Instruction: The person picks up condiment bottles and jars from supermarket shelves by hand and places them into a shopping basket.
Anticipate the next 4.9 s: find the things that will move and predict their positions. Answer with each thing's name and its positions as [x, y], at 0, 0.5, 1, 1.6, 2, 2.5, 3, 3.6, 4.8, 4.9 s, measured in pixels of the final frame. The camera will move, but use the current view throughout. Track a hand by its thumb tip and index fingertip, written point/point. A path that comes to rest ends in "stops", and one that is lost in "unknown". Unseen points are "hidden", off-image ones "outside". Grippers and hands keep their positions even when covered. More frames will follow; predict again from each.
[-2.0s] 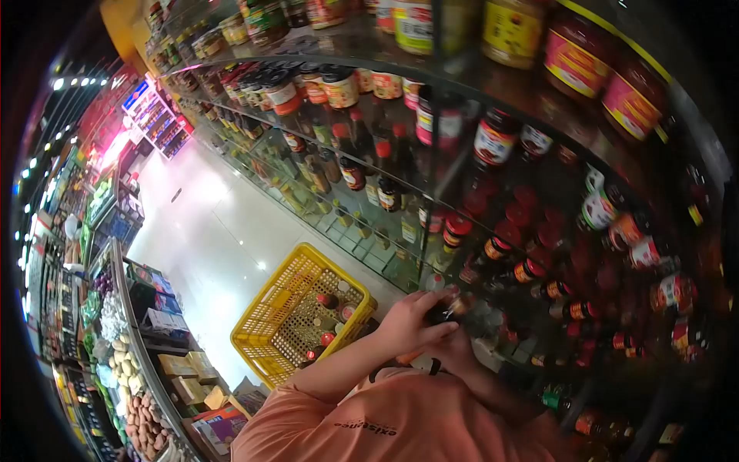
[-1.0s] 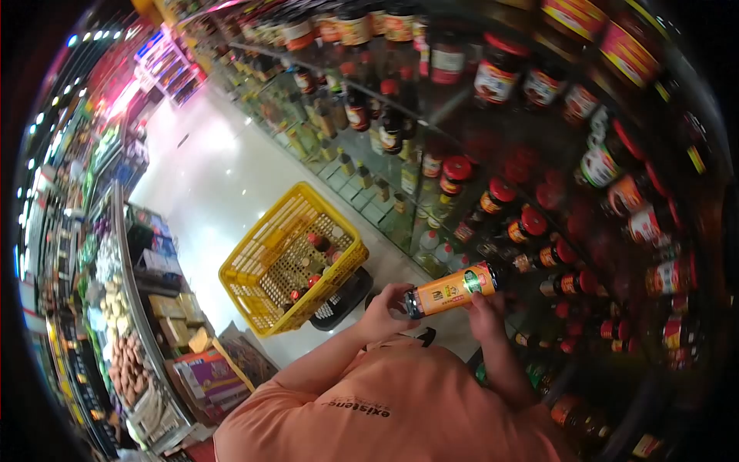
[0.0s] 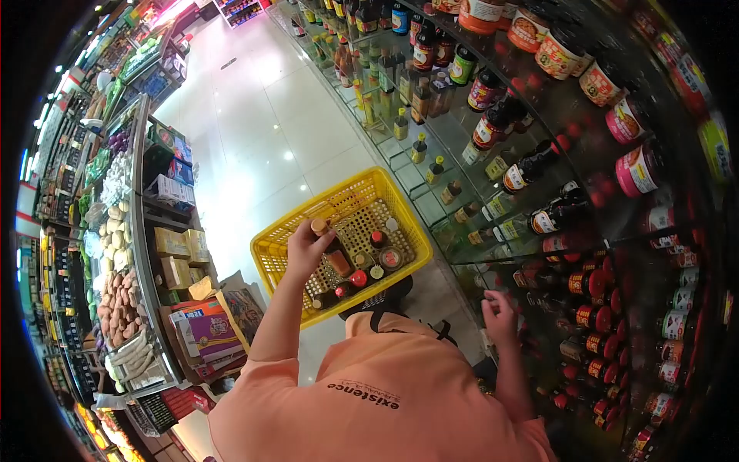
orange-label bottle with gold cap: [333, 248] [336, 264] [345, 266] [368, 259] [368, 255] stops
dark bottle with red cap and red-white label: [493, 124] [493, 124] [493, 124] [493, 124] [493, 124] [493, 124] [493, 124] [493, 124] [494, 303] [520, 332]
left hand: [332, 232]/[327, 225] [341, 260]/[334, 253] [348, 265]/[343, 261] [366, 255]/[361, 255] [368, 249]/[364, 249] [355, 268]/[350, 255] [355, 260]/[354, 256] [381, 179]/[366, 163] [500, 328]/[495, 298] [514, 349]/[522, 321]
right hand: [485, 303]/[489, 293] [534, 304]/[538, 300] [527, 311]/[544, 298] [524, 315]/[545, 299] [524, 314]/[545, 298] [524, 313]/[546, 297] [526, 316]/[547, 298] [526, 318]/[550, 301] [528, 335]/[549, 314] [530, 351]/[546, 326]

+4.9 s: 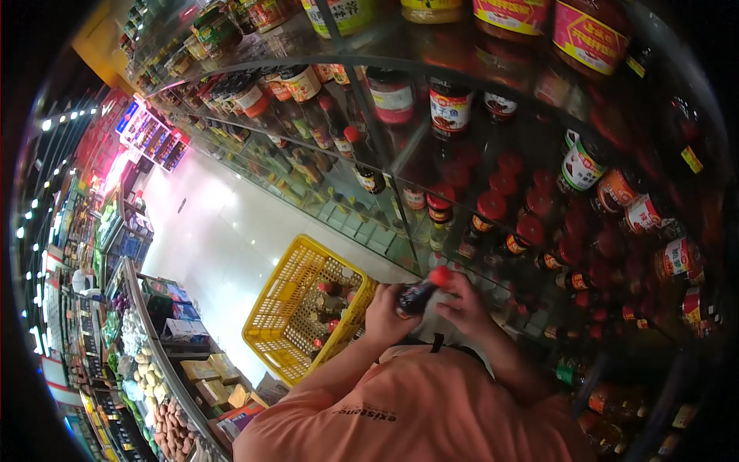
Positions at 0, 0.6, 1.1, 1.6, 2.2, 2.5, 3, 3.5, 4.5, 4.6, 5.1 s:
dark bottle with red cap and red-white label: [418, 296] [492, 321] [455, 319] [362, 308] [281, 324] [305, 335] [319, 331] stops
black-lidded jar with orange-white label: [248, 96] [248, 96] [248, 96] [248, 96] [248, 96] [248, 96] [248, 96] [248, 96] [355, 268] [381, 291] [365, 318]
left hand: [419, 313]/[402, 285] [463, 357]/[464, 318] [428, 355]/[426, 320] [352, 315]/[341, 303] [276, 318]/[271, 320] [299, 333]/[296, 331] [311, 332]/[307, 327] [252, 161]/[233, 151] [369, 280]/[342, 264] [397, 306]/[372, 284] [374, 336]/[355, 302]
right hand: [431, 307]/[444, 276] [531, 311]/[533, 297] [483, 311]/[484, 292] [361, 329]/[367, 294] [430, 326]/[434, 316] [443, 333]/[448, 331] [450, 341]/[456, 339] [466, 353]/[470, 352] [486, 354]/[488, 352] [485, 331]/[487, 331] [390, 313]/[393, 288]

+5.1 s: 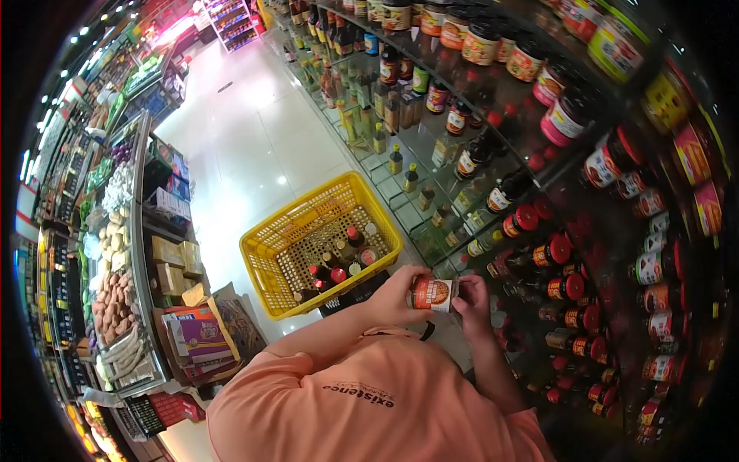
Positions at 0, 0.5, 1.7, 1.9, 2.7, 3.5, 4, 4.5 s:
black-lidded jar with orange-white label: [434, 295] [398, 267] [308, 279] stops
green-label jar with green and red lid: hidden hidden hidden hidden hidden outside [436, 218] [441, 339]
left hand: [431, 315]/[429, 274] [382, 278]/[393, 244] [310, 272]/[298, 272] [314, 275]/[301, 270] [296, 179]/[292, 180] outside [432, 249]/[430, 195] [429, 364]/[436, 324]
right hand: [454, 299]/[463, 277] [382, 273]/[398, 249] [448, 338]/[452, 336] [448, 338]/[454, 335] [442, 339]/[445, 338] [443, 392]/[439, 394] [472, 351]/[473, 349] [446, 353]/[459, 321]

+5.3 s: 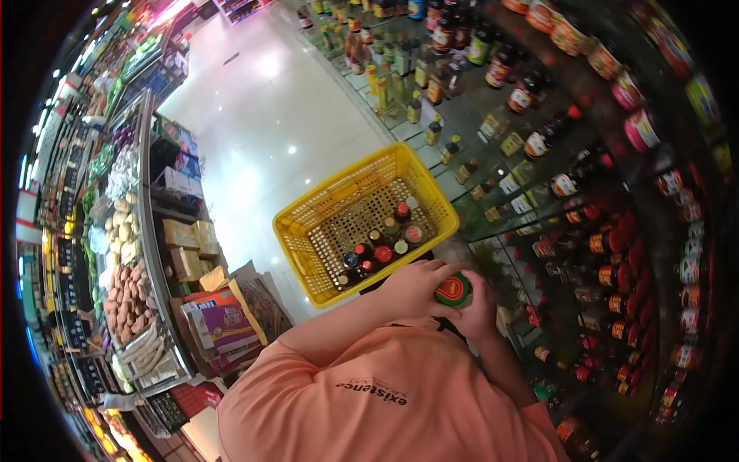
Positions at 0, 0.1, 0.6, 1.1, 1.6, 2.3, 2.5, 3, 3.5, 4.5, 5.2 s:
green-label jar with green and red lid: [453, 290] [430, 279] [311, 233] [332, 252] [333, 259] [334, 268] [334, 268] [334, 268] [334, 268] hidden hidden
left hand: [454, 316]/[461, 262] [430, 303]/[433, 259] [320, 235]/[305, 230] [338, 253]/[327, 251] [341, 256]/[327, 256] [304, 256]/[305, 258] [301, 323]/[301, 327] [326, 385]/[327, 384] [288, 411]/[290, 409] [213, 342]/[216, 343] [178, 254]/[180, 258]
right hand: [440, 306]/[465, 273] [421, 295]/[443, 259] [423, 292]/[427, 280] [474, 355]/[480, 353] [467, 340]/[470, 335] [480, 343]/[481, 336] [484, 346]/[485, 341] [456, 340]/[458, 339] [303, 343]/[307, 337] [278, 245]/[289, 248] [282, 214]/[294, 220]

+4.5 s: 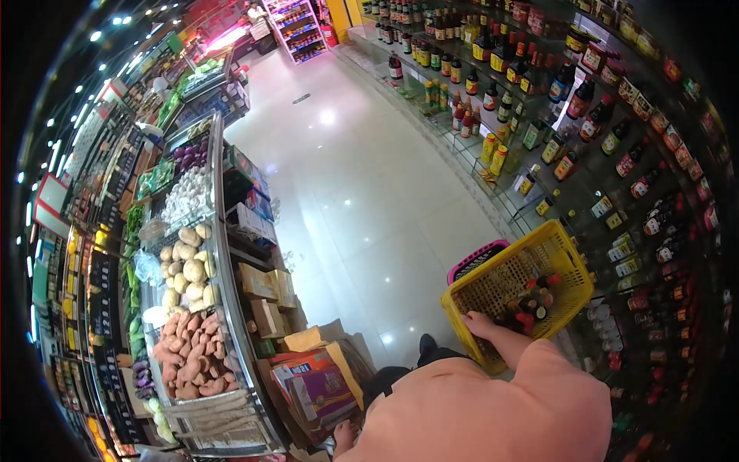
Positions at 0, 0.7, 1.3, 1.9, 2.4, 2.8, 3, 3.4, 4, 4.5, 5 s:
green-label dark bottle with gold cap: [535, 133] [535, 133] [535, 133] [535, 133] [535, 133] hidden hidden hidden [498, 126] [502, 131] [532, 170]
left hand: [349, 421]/[349, 421] [294, 317]/[294, 321] [311, 229]/[311, 231] [368, 187]/[368, 189] [401, 137]/[400, 142] [404, 111]/[403, 116] [401, 115]/[401, 119] [408, 119]/[407, 123] [481, 96]/[490, 99] [486, 103]/[495, 106] [516, 128]/[528, 129]
right hand: [462, 317]/[466, 320] [452, 284]/[462, 290] [465, 259]/[468, 269] [515, 228]/[529, 231] [515, 136]/[524, 134] [532, 114]/[545, 115] [535, 109]/[548, 109] [528, 111]/[535, 114] [520, 95]/[526, 100] [535, 102]/[540, 107] [566, 140]/[568, 147]

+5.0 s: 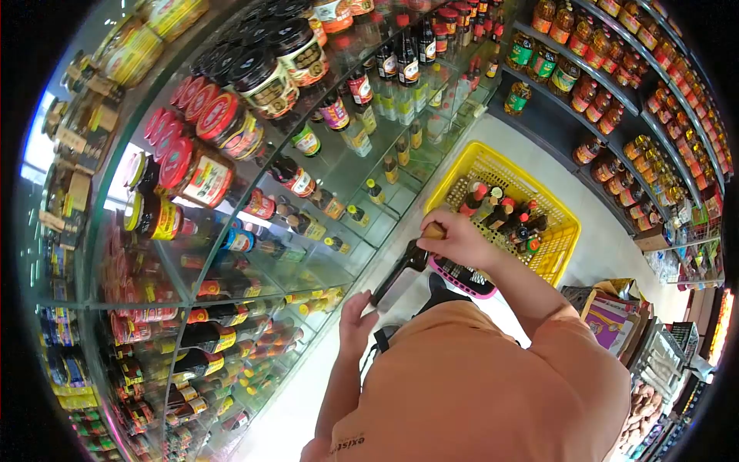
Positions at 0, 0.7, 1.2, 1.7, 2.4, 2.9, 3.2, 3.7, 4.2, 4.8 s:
green-label dark bottle with gold cap: [402, 268] [464, 208] [467, 213] hidden hidden hidden hidden hidden hidden [468, 206]
large dark bottle with yellow label: [211, 336] [211, 336] [211, 336] [211, 336] [204, 343] [278, 354] [323, 318] [382, 272] [432, 246] [502, 215]
left hand: [376, 316]/[364, 296] [383, 373]/[379, 372] [386, 377]/[383, 376] [288, 364]/[282, 365] [189, 339]/[181, 344] [268, 368]/[252, 364] [317, 348]/[293, 333] [362, 327]/[347, 285] [430, 287]/[396, 253] [395, 280]/[388, 271]
right hand: [421, 244]/[426, 237] [463, 204]/[469, 197] [463, 210]/[464, 202] [461, 210]/[460, 202] [413, 274]/[411, 267] [292, 371]/[278, 347] [279, 341]/[277, 330] [368, 224]/[372, 217] [469, 191]/[466, 191] [506, 212]/[511, 203]

